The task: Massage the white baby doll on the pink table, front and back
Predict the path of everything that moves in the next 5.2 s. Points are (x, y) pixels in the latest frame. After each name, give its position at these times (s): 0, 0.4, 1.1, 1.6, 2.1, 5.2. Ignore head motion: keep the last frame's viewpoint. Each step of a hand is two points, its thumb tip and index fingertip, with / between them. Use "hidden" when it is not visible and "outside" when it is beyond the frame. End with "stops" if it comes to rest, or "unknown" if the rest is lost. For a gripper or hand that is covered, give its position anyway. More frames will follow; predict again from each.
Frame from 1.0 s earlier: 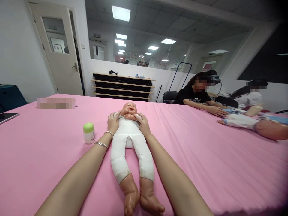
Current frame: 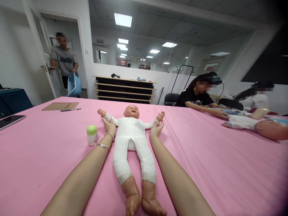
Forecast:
left hand: (111, 119)/(101, 114) (118, 119)/(116, 110) (116, 121)/(115, 112) (117, 119)/(113, 110) (120, 121)/(125, 115) (105, 121)/(90, 120)
right hand: (157, 121)/(161, 119) (138, 121)/(135, 117) (147, 121)/(149, 116) (144, 121)/(141, 116) (138, 123)/(133, 118) unknown

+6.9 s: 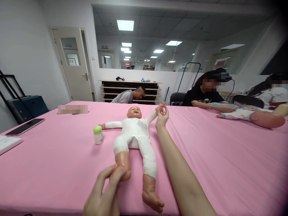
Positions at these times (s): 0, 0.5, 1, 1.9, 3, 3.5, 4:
left hand: (116, 173)/(125, 162) (118, 144)/(123, 138) (110, 168)/(121, 159) (112, 188)/(123, 179) (113, 186)/(125, 176) (119, 132)/(124, 128) (115, 196)/(128, 185)
right hand: (152, 109)/(157, 102) (145, 112)/(146, 109) (159, 111)/(160, 109) (166, 118)/(165, 118) (169, 119)/(164, 118) (135, 120)/(132, 115) (169, 120)/(165, 120)

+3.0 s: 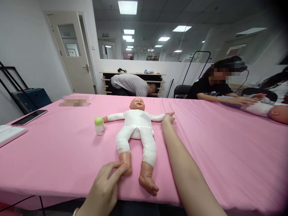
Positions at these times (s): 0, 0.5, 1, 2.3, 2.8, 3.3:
left hand: (115, 175)/(127, 166) (121, 123)/(126, 120) (117, 184)/(129, 174) (124, 157)/(129, 149) (113, 127)/(111, 118) (124, 105)/(122, 102)
right hand: (173, 111)/(167, 110) (137, 112)/(134, 107) (173, 113)/(168, 112) unknown

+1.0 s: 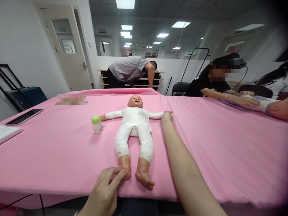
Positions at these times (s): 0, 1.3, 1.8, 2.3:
left hand: (114, 181)/(127, 172) (121, 156)/(127, 147) (111, 125)/(109, 117) (122, 103)/(120, 100)

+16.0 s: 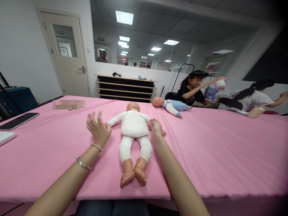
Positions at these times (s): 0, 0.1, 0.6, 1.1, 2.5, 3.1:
small bottle with green cap: hidden (97, 128) (129, 138) (111, 129) (102, 131) (102, 131)
left hand: (107, 124)/(101, 113) (102, 125)/(90, 115) (125, 138)/(134, 135) (114, 129)/(111, 121) (126, 135)/(128, 128) (132, 121)/(132, 115)

